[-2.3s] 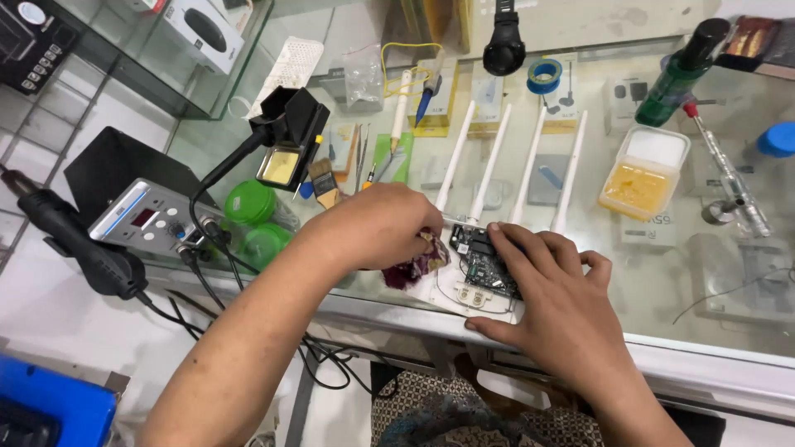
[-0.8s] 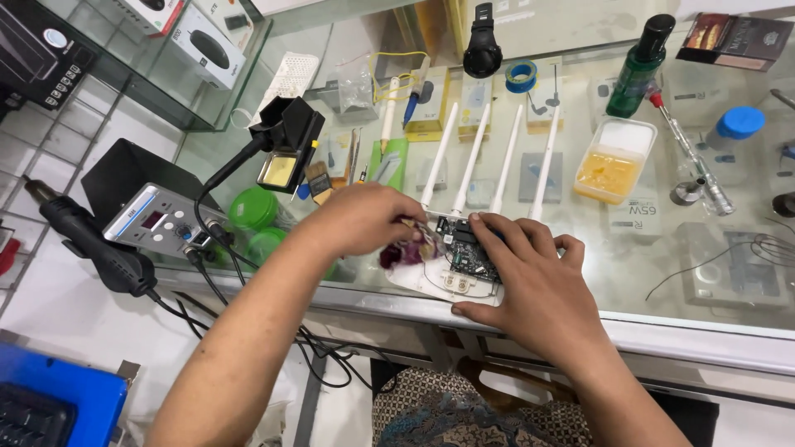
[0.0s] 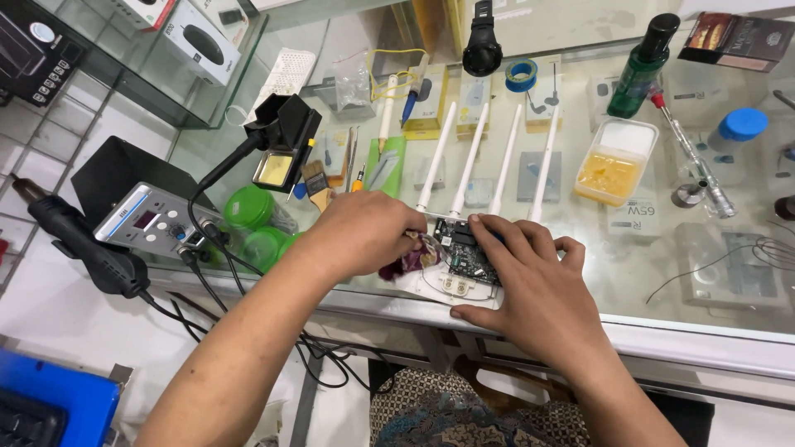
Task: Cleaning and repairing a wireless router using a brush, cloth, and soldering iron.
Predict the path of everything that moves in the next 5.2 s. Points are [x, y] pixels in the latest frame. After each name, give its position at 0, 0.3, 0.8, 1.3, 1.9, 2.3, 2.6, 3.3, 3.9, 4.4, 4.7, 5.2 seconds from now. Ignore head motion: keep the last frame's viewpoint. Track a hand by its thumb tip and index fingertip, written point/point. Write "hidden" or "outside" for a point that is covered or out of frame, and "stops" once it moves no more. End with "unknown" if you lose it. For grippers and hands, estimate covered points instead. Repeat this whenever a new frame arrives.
purple patterned cloth: [411, 256] [413, 260] [400, 259] [341, 278] [357, 390] [495, 411] [512, 409] [555, 263] [542, 250] [544, 252] [541, 251] [537, 249]
left hand: [411, 244]/[413, 241] [405, 241]/[411, 243] [386, 270]/[399, 249] [328, 286]/[348, 265] [364, 387]/[364, 391] [491, 430]/[497, 422] [498, 422]/[494, 434] [413, 283]/[376, 246] [449, 296]/[384, 236] [443, 294]/[378, 219] [478, 317]/[485, 198] [479, 317]/[485, 208]
right hand: [458, 316]/[475, 222] [457, 316]/[474, 223] [456, 312]/[474, 218] [455, 315]/[475, 214] [637, 371]/[615, 402] [489, 397]/[470, 365] [506, 383]/[478, 376] [581, 286]/[555, 264] [553, 276]/[547, 265] [557, 277]/[553, 271] [551, 277]/[547, 267] [548, 272]/[544, 261]

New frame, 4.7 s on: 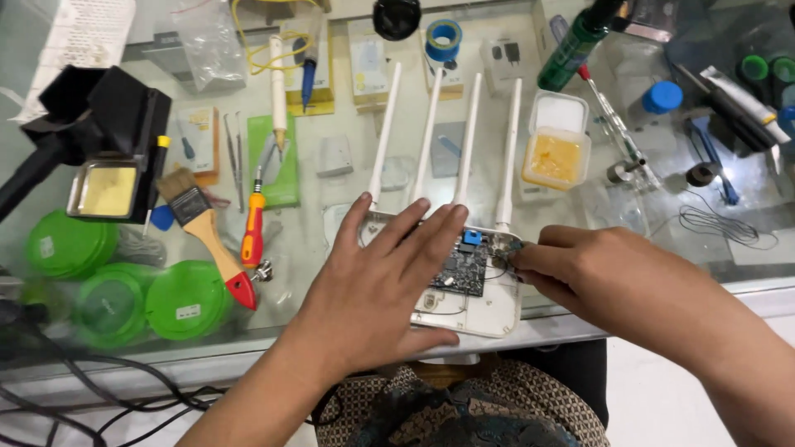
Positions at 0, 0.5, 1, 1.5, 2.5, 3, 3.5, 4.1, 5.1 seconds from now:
purple patterned cloth: [508, 253] [505, 253] [517, 258] [507, 252] [512, 266] [501, 258] [507, 270] [498, 270] [595, 278]
left hand: [456, 344]/[460, 213] [459, 346]/[455, 222] [461, 342]/[450, 223] [462, 338]/[449, 224] [450, 349]/[441, 228] stops
right hand: [526, 283]/[516, 270] [523, 279]/[513, 265] [533, 285]/[529, 271] [526, 282]/[517, 265] [530, 291]/[515, 274] [519, 283]/[508, 280] [505, 292]/[525, 293] [505, 295]/[513, 295] [567, 333]/[574, 247]

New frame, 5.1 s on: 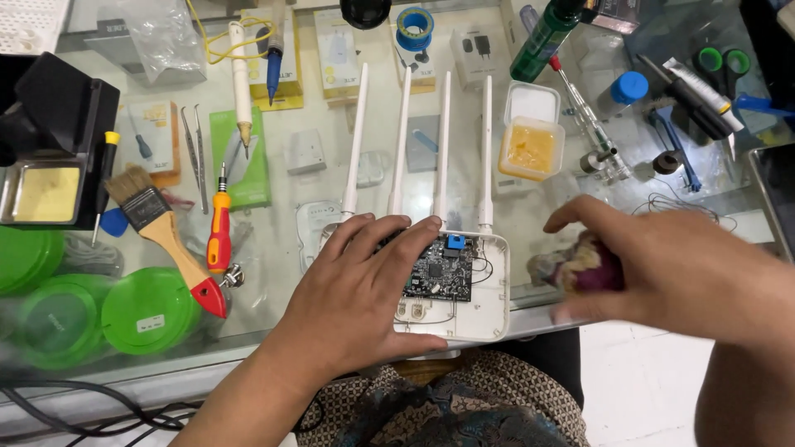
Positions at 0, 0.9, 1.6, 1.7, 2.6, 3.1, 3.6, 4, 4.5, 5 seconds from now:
purple patterned cloth: [580, 267] [537, 315] [512, 269] [541, 271] [517, 424] [391, 353] [438, 291] [430, 302] [418, 284] [453, 268]
left hand: [444, 349]/[431, 226] [447, 351]/[435, 224] [454, 353]/[437, 228] [471, 378]/[459, 239] outside/[507, 386] [386, 393]/[377, 351] [421, 332]/[448, 279] [412, 339]/[439, 291] [387, 321]/[428, 276] [416, 311]/[463, 261]
right hand: [555, 322]/[558, 237] [528, 326]/[493, 275] [501, 284]/[507, 263] [509, 290]/[524, 261] [510, 435]/[512, 396] [514, 356]/[547, 261] [479, 339]/[511, 239] [481, 336]/[515, 233] stops

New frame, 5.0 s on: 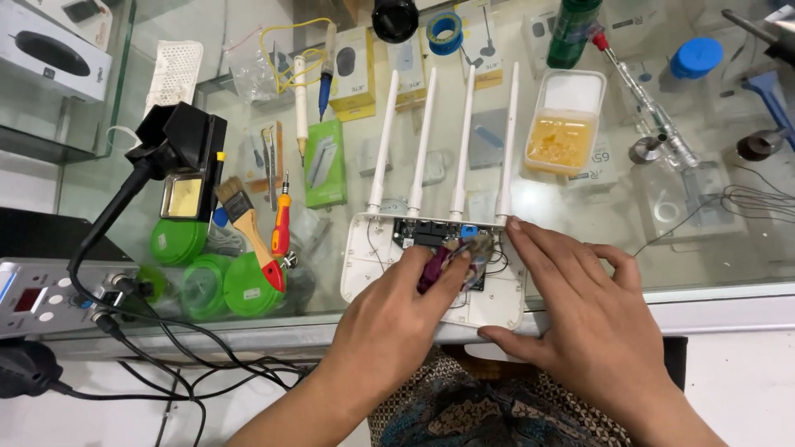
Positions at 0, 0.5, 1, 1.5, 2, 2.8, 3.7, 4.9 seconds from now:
purple patterned cloth: [456, 261] [461, 264] [442, 272] [433, 268] [426, 269] [420, 272] [411, 279] [384, 258]
left hand: [422, 299]/[462, 254] [427, 300]/[471, 263] [424, 305]/[455, 266] [421, 302]/[438, 261] [404, 309]/[426, 266] [400, 290]/[422, 265] [399, 292]/[419, 278] [361, 284]/[389, 254]
right hand: [485, 331]/[514, 224] [488, 334]/[514, 226] [484, 334]/[514, 225] [483, 334]/[514, 224] [484, 345]/[517, 239] [509, 275]/[514, 266] [510, 272]/[511, 268] [457, 342]/[481, 208]

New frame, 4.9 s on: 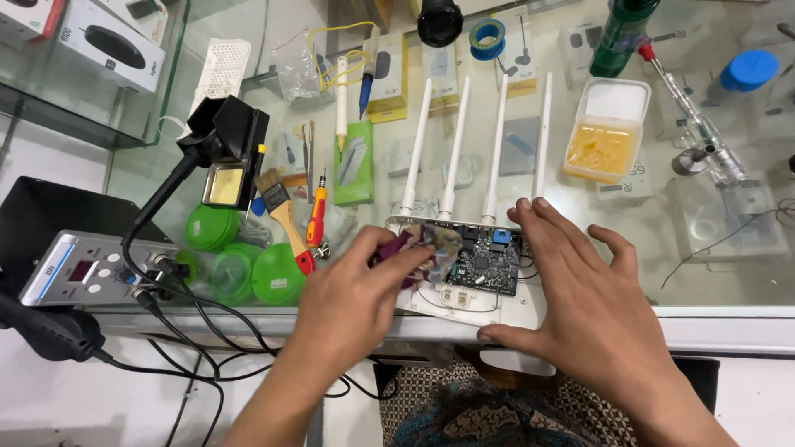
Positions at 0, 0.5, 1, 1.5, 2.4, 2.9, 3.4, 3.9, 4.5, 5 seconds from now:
purple patterned cloth: [420, 252] [409, 254] [421, 265] [424, 253] [443, 377] [481, 236] [485, 254] [472, 263] [428, 262] [442, 264]
left hand: [395, 277]/[425, 248] [398, 287]/[416, 248] [420, 312]/[431, 263] [428, 292]/[435, 243] [423, 408]/[436, 370] [460, 278]/[497, 253] [450, 286]/[495, 267] [441, 294]/[484, 281] [396, 287]/[442, 276] [417, 290]/[454, 262]
right hand: [485, 341]/[520, 208] [485, 339]/[522, 207] [482, 332]/[507, 218] [483, 329]/[506, 221] [483, 334]/[506, 222] [486, 345]/[552, 208] [492, 342]/[567, 205] [493, 338]/[561, 197] [489, 346]/[551, 201] [489, 343]/[546, 198]

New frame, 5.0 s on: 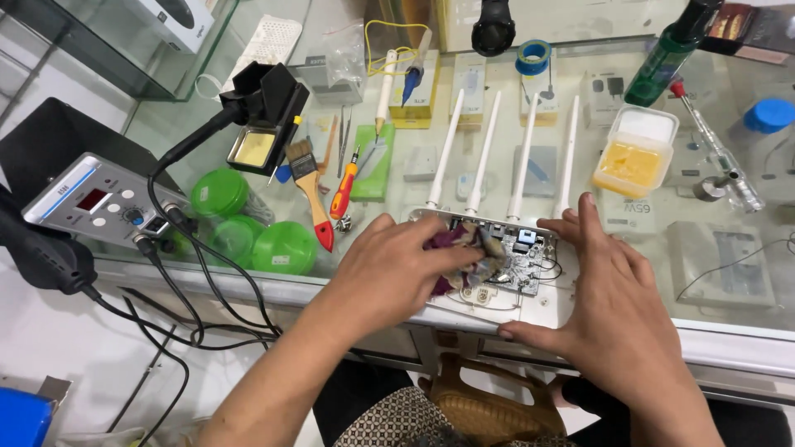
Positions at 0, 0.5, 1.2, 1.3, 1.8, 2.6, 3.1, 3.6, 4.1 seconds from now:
purple patterned cloth: [465, 256] [468, 255] [405, 155] [400, 159] [381, 166] stops
white four-antenna router with exposed circuit board: [487, 268] [487, 268] [487, 268] [487, 268] [490, 272] [486, 231] [491, 251] stops
left hand: [441, 274]/[483, 250] [440, 266]/[482, 242] [397, 151]/[392, 138] [403, 166]/[385, 143] [403, 285]/[397, 258] [380, 238]/[396, 210] [386, 251]/[396, 223] [388, 252]/[403, 225] [381, 252]/[395, 227]
right hand: [504, 337]/[587, 197] [506, 335]/[585, 194] [518, 337]/[594, 188] [517, 337]/[593, 190] [515, 338]/[576, 197] [614, 244]/[618, 183] [603, 258]/[606, 225] [592, 262]/[630, 246] [598, 276]/[598, 264]

